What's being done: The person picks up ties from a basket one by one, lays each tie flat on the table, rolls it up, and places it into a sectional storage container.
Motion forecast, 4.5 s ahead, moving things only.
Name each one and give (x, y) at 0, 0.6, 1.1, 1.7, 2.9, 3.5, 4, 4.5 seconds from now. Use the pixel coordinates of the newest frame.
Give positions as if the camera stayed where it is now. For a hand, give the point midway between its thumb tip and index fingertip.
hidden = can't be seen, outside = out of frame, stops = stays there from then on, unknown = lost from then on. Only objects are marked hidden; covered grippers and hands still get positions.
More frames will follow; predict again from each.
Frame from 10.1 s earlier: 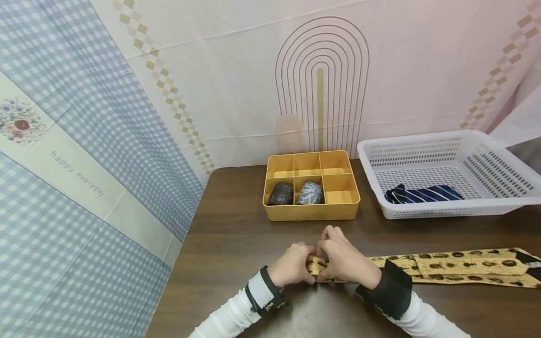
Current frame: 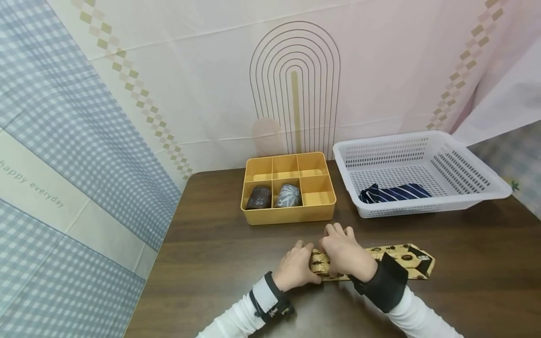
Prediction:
left hand: (320, 268) (332, 262) (320, 259) (317, 259) (312, 263) (318, 259) stops
right hand: (331, 268) (336, 258) (328, 258) (323, 261) (318, 258) (327, 263) (335, 262) (322, 256)

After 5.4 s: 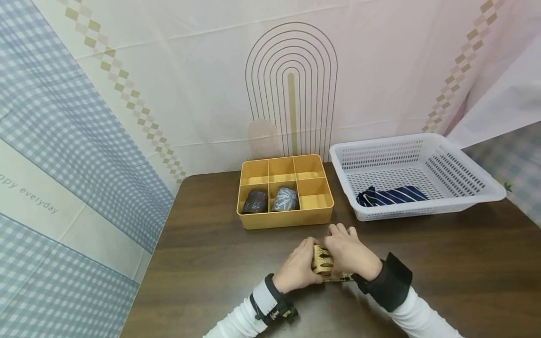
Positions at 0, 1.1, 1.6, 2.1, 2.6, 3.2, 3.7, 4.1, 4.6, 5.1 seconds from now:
yellow patterned tie: (322, 260) (319, 261) (324, 262) (327, 260) (319, 261) (323, 260) (318, 259) (321, 261) (318, 260) (301, 251)
left hand: (323, 263) (323, 259) (325, 262) (325, 261) (317, 262) (322, 259) (315, 259) (319, 257) (317, 256) (307, 255)
right hand: (334, 267) (323, 264) (335, 267) (337, 266) (325, 266) (335, 265) (324, 264) (332, 264) (335, 264) (314, 258)

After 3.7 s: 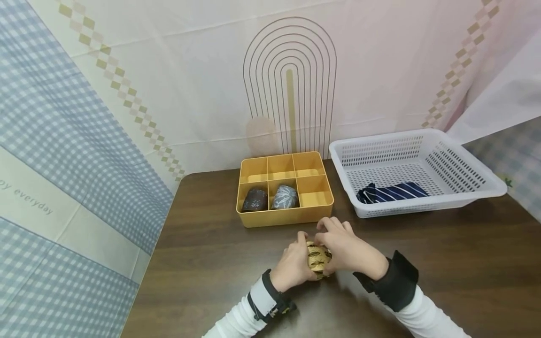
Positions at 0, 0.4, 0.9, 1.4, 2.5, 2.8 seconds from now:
yellow patterned tie: (318, 257) (321, 259) (318, 258) (301, 249) (322, 188) hidden
left hand: (315, 257) (320, 255) (317, 253) (308, 254) (324, 197) (323, 197)
right hand: (324, 262) (332, 262) (336, 262) (315, 256) (376, 193) (382, 191)

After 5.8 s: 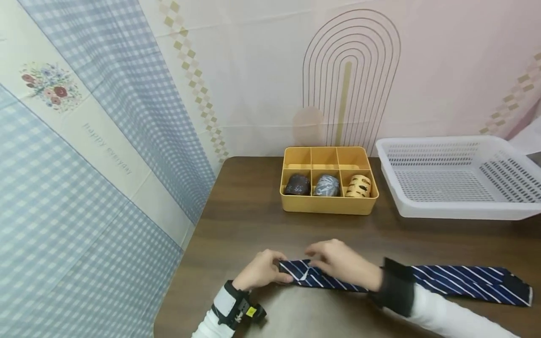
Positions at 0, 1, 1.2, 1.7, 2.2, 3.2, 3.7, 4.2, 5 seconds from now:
navy striped tie: (416, 279) (404, 275) (405, 274) (406, 272) (408, 271) (415, 274) (421, 272) (420, 269) (421, 266)
left hand: (296, 271) (287, 256) (288, 262) (294, 273) (302, 272) (319, 272) (330, 269) (327, 265) (333, 258)
right hand: (315, 260) (293, 265) (292, 264) (300, 263) (303, 265) (317, 268) (329, 268) (329, 257) (336, 255)

